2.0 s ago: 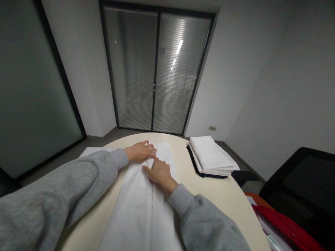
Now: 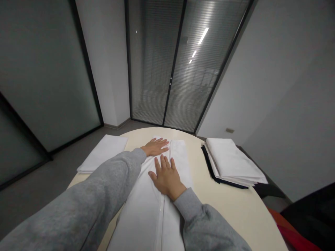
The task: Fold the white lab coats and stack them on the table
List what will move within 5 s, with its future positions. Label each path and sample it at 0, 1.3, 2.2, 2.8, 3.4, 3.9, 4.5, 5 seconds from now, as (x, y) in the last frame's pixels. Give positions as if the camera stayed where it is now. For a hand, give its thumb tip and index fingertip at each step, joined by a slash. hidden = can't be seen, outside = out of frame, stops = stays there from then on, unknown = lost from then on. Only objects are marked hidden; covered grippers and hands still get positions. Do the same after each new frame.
white lab coat: (157, 199) (164, 184) (166, 180) outside outside outside outside outside
left hand: (168, 149)/(169, 143) (160, 143)/(158, 140) (157, 134)/(159, 126) outside outside outside outside/(182, 207) outside/(182, 216)
right hand: (149, 172)/(156, 158) (181, 143)/(182, 144) (194, 143)/(193, 133) outside outside outside outside (176, 219)/(177, 193)

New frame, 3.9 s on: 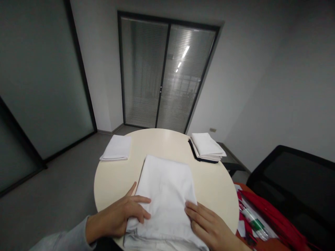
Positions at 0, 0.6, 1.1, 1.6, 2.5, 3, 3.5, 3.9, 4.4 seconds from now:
left hand: (136, 224)/(144, 223) (173, 174)/(176, 161) (174, 187)/(177, 173) (152, 159)/(147, 155) (151, 163)/(147, 153) (151, 159)/(148, 159) (155, 160)/(154, 156) (156, 167)/(154, 156) (158, 177)/(158, 162)
right hand: (196, 235)/(191, 228) (198, 200)/(186, 197) (174, 177)/(173, 165) (189, 169)/(188, 165) (184, 167)/(185, 162) (183, 166)/(184, 161) (182, 166)/(182, 161) (182, 170)/(186, 158) (184, 166)/(183, 160)

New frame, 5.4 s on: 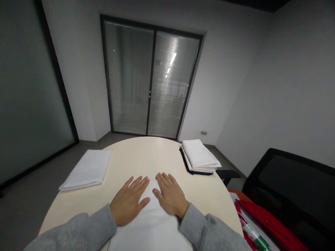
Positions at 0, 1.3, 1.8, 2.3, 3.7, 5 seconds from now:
white lab coat: (151, 220) (155, 229) (144, 228) (140, 225) (139, 229) (138, 218)
left hand: (148, 200)/(151, 182) outside/(164, 214) unknown
right hand: (155, 190)/(156, 176) (162, 207)/(163, 208) (161, 248)/outside (148, 245)/(155, 249) (140, 213)/(139, 194) (133, 249)/(126, 237)

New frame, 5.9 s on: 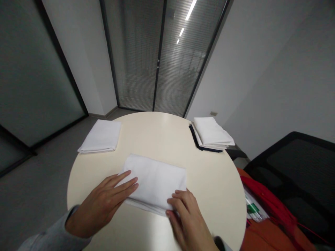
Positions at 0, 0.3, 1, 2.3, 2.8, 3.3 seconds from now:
white lab coat: (153, 183) (152, 183) (153, 185) (155, 187) (149, 190) (151, 198)
left hand: (123, 194)/(140, 186) (120, 197)/(135, 191) (127, 202)/(132, 194) (127, 199)/(136, 194) (129, 206)/(136, 195) (148, 181)/(154, 163)
right hand: (172, 210)/(168, 204) (175, 212)/(166, 208) (181, 217)/(168, 208) unknown

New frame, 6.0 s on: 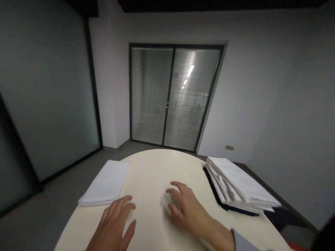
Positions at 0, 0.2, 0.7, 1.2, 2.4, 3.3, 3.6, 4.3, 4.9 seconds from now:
white lab coat: (106, 182) (106, 181) (150, 212) (154, 220) (163, 218) (167, 178) (168, 175) (173, 226) outside
left hand: (130, 218)/(135, 207) (120, 192)/(118, 178) (141, 236)/(152, 213) (144, 204)/(144, 202) (151, 188)/(148, 175) (158, 165)/(159, 157) (160, 158)/(161, 149) outside (163, 227)/(164, 209)
right hand: (171, 205)/(165, 192) outside/(130, 237) (173, 209)/(167, 201) (181, 204)/(180, 193) (182, 197)/(186, 186) (179, 165)/(180, 162) (182, 162)/(182, 160) outside (201, 247)/(184, 233)

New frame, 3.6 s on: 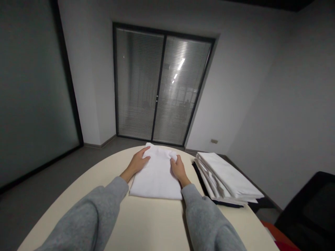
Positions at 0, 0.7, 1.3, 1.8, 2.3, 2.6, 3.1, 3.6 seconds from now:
white lab coat: (157, 174) outside outside (157, 228) (157, 230) (149, 231) (152, 224) (149, 221)
right hand: (172, 159)/(173, 158) outside outside/(175, 247) (157, 216)/(156, 201) (171, 204)/(165, 204) (181, 203)/(175, 199) (181, 208)/(175, 200) outside/(159, 250)

